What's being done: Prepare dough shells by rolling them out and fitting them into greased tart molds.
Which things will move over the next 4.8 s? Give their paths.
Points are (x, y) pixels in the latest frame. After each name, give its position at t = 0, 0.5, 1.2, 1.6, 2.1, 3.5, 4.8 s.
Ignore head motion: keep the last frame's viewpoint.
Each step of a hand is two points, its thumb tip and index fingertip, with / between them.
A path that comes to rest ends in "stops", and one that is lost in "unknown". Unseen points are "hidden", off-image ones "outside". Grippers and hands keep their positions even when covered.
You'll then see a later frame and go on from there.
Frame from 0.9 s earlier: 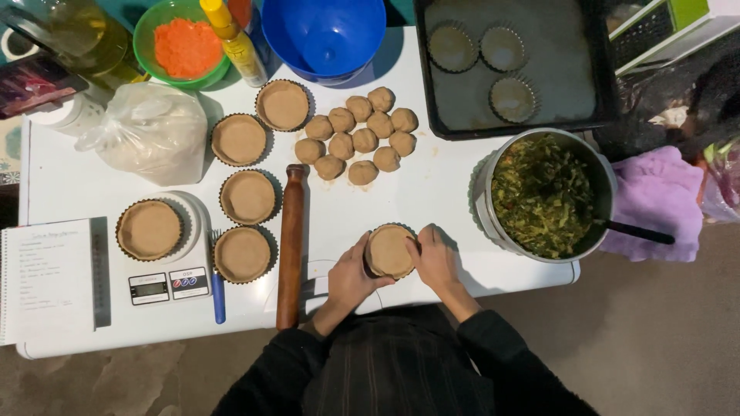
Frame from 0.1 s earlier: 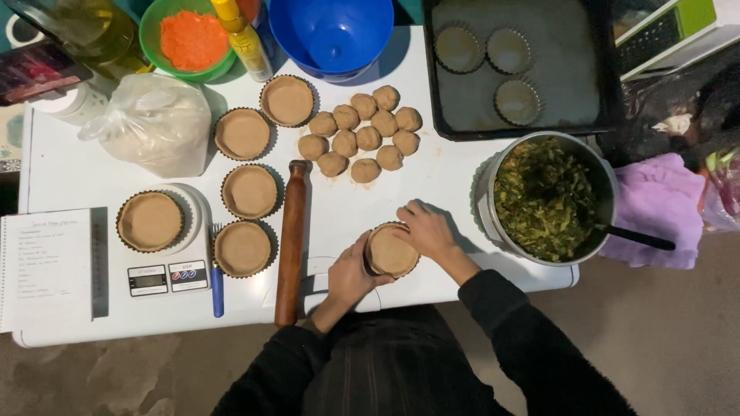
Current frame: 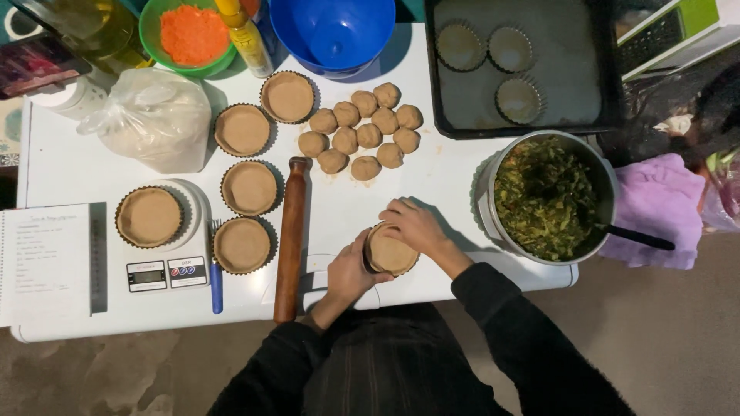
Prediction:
left hand: (392, 283)/(367, 229) (392, 283)/(369, 230) (395, 279)/(367, 230) (395, 275)/(366, 229) (372, 279)/(379, 269) (384, 279)/(365, 221) (377, 252)/(364, 232)
right hand: (385, 230)/(389, 218) (379, 236)/(381, 229) (412, 242)/(423, 249) (416, 245)/(425, 255) (421, 259)/(423, 256) (383, 288)/(373, 253) (425, 231)/(417, 228)

